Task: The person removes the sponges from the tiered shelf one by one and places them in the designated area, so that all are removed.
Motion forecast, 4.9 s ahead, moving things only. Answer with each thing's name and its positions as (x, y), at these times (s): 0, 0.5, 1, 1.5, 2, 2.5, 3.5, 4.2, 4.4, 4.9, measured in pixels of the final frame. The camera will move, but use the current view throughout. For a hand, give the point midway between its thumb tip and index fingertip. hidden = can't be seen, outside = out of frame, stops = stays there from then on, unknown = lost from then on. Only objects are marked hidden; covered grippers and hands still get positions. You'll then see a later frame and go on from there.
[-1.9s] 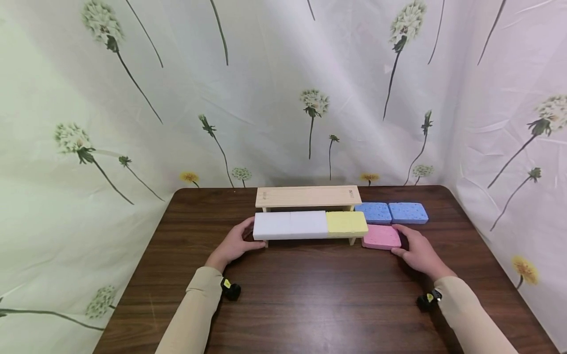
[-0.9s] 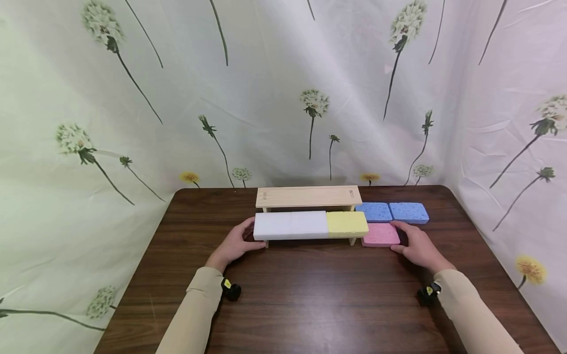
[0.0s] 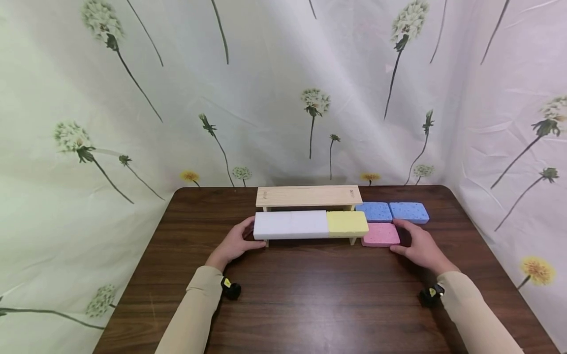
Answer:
yellow sponge: (347, 222) (347, 222) (347, 222) (347, 222) (347, 222) (348, 223) (356, 225) (367, 225) (370, 225) (378, 226)
right hand: (380, 233) (374, 229) (360, 226) (351, 223) (347, 223) (347, 223) (355, 224) (365, 224) (370, 224) (377, 226)

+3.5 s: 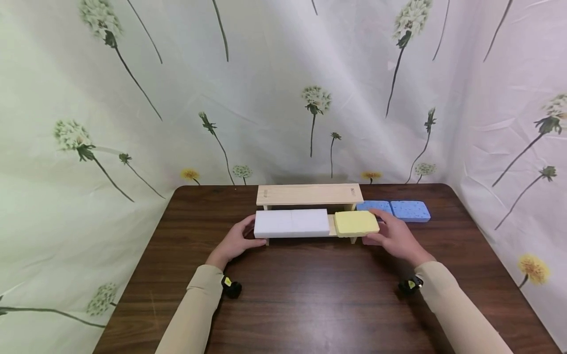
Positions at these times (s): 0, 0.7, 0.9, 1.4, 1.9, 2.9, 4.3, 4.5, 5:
yellow sponge: (357, 223) (368, 223) (371, 223) (379, 224) (385, 226) (404, 230) (423, 233) stops
right hand: (356, 222) (366, 222) (370, 222) (378, 224) (386, 226) (405, 231) (424, 235) stops

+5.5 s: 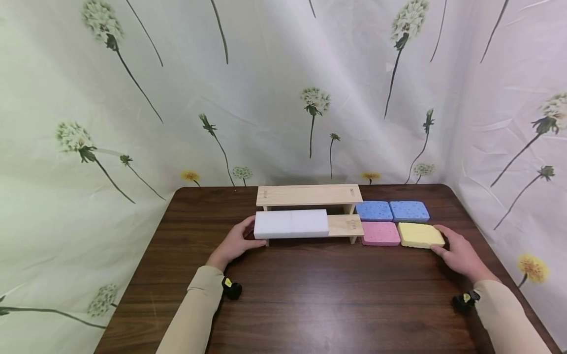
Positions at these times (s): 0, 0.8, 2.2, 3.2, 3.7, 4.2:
right hand: (421, 236) (418, 236) (417, 234) (409, 226) (388, 224) (366, 220)

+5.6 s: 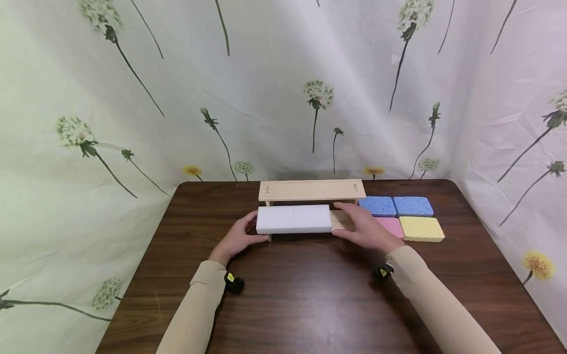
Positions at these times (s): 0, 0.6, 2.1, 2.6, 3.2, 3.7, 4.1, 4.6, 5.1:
white sponge: (313, 218) (312, 218) (315, 222) (328, 229) (338, 235) (348, 242) (355, 246) (363, 252) (370, 256)
right hand: (322, 218) (314, 217) (317, 222) (328, 229) (338, 236) (349, 243) (356, 247) (364, 253) (370, 255)

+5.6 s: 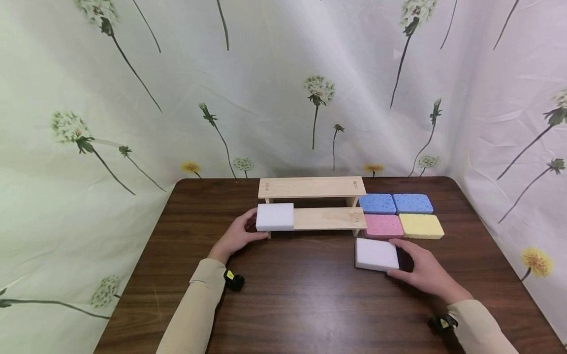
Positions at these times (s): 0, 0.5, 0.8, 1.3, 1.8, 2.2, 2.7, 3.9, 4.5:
white sponge: (377, 255) (381, 255) (385, 254) (389, 252) stops
right hand: (377, 255) (382, 255) (386, 254) (390, 252) (392, 251) (392, 251) (392, 247) (337, 232) (303, 224)

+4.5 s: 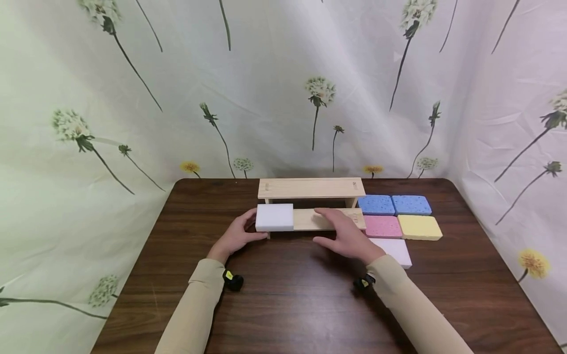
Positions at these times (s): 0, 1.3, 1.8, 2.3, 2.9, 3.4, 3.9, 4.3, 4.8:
white sponge: (275, 217) (274, 217) (275, 217) (275, 218) (277, 218) (282, 222) (288, 226) (294, 229) (300, 232)
right hand: (303, 224) (278, 216) (279, 217) (279, 217) (281, 218) (286, 220) (292, 224) (297, 229) (305, 231)

